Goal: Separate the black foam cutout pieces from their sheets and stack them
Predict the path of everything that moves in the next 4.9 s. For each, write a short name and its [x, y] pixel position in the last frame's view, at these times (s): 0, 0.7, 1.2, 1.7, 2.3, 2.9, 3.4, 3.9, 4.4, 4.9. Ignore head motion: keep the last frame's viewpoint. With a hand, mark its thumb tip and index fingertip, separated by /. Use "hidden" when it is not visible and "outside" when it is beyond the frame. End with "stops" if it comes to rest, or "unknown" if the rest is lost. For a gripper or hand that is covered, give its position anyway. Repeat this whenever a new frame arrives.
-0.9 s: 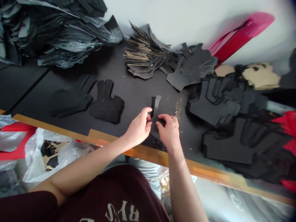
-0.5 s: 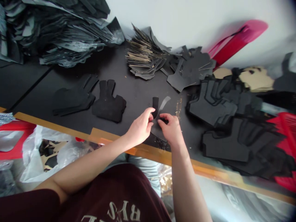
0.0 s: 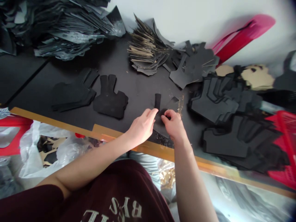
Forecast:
dark grey foam cutout: [161, 124] [159, 123] [156, 122] [156, 120] [157, 121] [156, 121] [160, 123] stops
left hand: [153, 120]/[158, 112] [147, 121]/[149, 115] [147, 122]/[149, 113] [148, 121]/[149, 117] [149, 121]/[149, 118] [149, 122]/[150, 117] [150, 121]/[155, 117] [150, 121]/[156, 116] stops
right hand: [163, 117]/[163, 115] [162, 116]/[163, 115] [161, 117]/[162, 115] [161, 117]/[161, 114] [162, 117]/[161, 113] [161, 118]/[161, 113] [158, 97]/[159, 93] stops

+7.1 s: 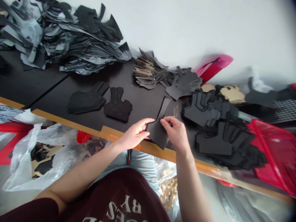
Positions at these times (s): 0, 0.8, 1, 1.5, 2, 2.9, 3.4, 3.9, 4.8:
dark grey foam cutout: [158, 131] [156, 129] [155, 129] [206, 115] [201, 115] stops
black fabric cutout: [118, 109] [118, 109] [118, 109] [118, 109] [119, 109] hidden hidden [150, 121] [146, 110]
dark grey foam cutout: hidden hidden hidden hidden hidden [161, 64] [174, 91] [172, 91] [154, 111]
left hand: [150, 133]/[155, 121] [153, 125]/[152, 121] [157, 135]/[154, 119] [139, 127]/[145, 124] [115, 115]/[118, 112] unknown
right hand: [162, 120]/[161, 123] [172, 127]/[172, 122] [170, 128]/[173, 122] [206, 109]/[212, 105] [177, 104]/[177, 102] [159, 60]/[163, 61] [171, 92]/[175, 84] [171, 92]/[171, 86] [150, 122]/[149, 117]

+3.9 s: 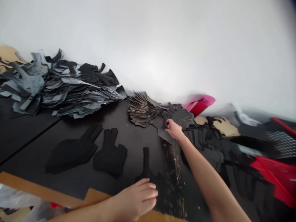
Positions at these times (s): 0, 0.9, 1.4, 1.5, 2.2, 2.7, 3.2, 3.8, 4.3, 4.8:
black fabric cutout: [149, 179] [143, 192] stops
dark grey foam cutout: [167, 128] [153, 173] [155, 174] [155, 173] [160, 175] [152, 181] [152, 180] [172, 182] outside outside
tan backing paper: hidden hidden hidden hidden hidden hidden hidden [148, 184] [164, 210] hidden
left hand: [151, 209]/[157, 204] [148, 185]/[142, 184] [146, 184]/[144, 184] [147, 185]/[146, 186] [151, 186]/[151, 187] [153, 194]/[153, 198] [153, 191]/[153, 195] [136, 179]/[132, 183] [152, 212]/[150, 220] outside
right hand: [167, 130]/[166, 123] [149, 190]/[148, 182] [150, 192]/[149, 183] [151, 192]/[150, 184] [155, 194]/[152, 185] [155, 200]/[156, 191] [156, 198]/[156, 192] [188, 184]/[186, 183] outside outside

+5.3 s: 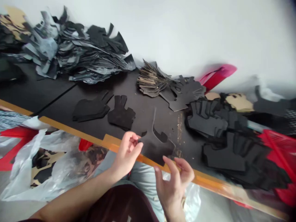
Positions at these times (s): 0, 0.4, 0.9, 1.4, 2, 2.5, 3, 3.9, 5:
dark grey foam cutout: [156, 145] [155, 138] [157, 136] [157, 136] [157, 136] [157, 137] [157, 138] [156, 139] [152, 134]
left hand: [143, 144]/[137, 140] [146, 135]/[141, 131] [149, 133]/[152, 131] [150, 133]/[153, 131] [150, 133]/[152, 132] [150, 134]/[152, 132] [149, 135]/[152, 134] [149, 135]/[152, 130] [147, 137]/[146, 124]
right hand: [157, 163]/[163, 157] [165, 149]/[166, 148] [166, 142]/[165, 139] [167, 143]/[165, 139] [168, 143]/[165, 140] [166, 142]/[164, 140] [165, 143]/[164, 140] [161, 142]/[166, 136] [154, 132]/[155, 128]

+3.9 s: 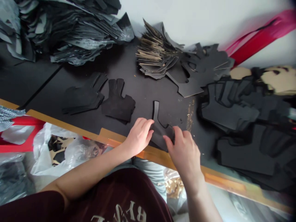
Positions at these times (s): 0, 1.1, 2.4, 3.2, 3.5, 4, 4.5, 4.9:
dark grey foam cutout: [160, 134] [154, 128] [156, 131] [160, 130] [162, 127] [156, 134] stops
left hand: [151, 129]/[155, 124] [149, 132]/[147, 116] [145, 130]/[145, 119] [152, 130]/[151, 117] [158, 134]/[161, 121] [144, 130]/[145, 116] [145, 131]/[148, 116] [145, 130]/[150, 117]
right hand: [165, 136]/[172, 129] [157, 126]/[159, 120] [162, 123]/[162, 123] [165, 122]/[165, 123] [163, 123]/[164, 122] [161, 123]/[161, 123] [157, 123]/[158, 122] [157, 124]/[158, 122]

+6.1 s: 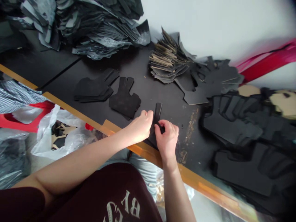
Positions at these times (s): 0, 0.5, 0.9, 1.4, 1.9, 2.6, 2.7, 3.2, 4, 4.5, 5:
left hand: [147, 128]/[151, 120] [149, 127]/[152, 121] [148, 127]/[151, 124] [148, 129]/[155, 127] [143, 129]/[153, 122] [144, 132]/[151, 131] [144, 133]/[152, 131] [143, 133]/[152, 124] [144, 133]/[152, 128] [145, 136]/[158, 130] [145, 137]/[158, 130]
right hand: [158, 125]/[158, 124] [157, 125]/[158, 124] [158, 125]/[159, 122] [160, 124]/[161, 121] [160, 136]/[165, 129] [152, 145]/[155, 135] [151, 142]/[155, 132] [150, 139]/[154, 131] [150, 140]/[152, 132] [153, 141]/[155, 132] [158, 140]/[159, 131]

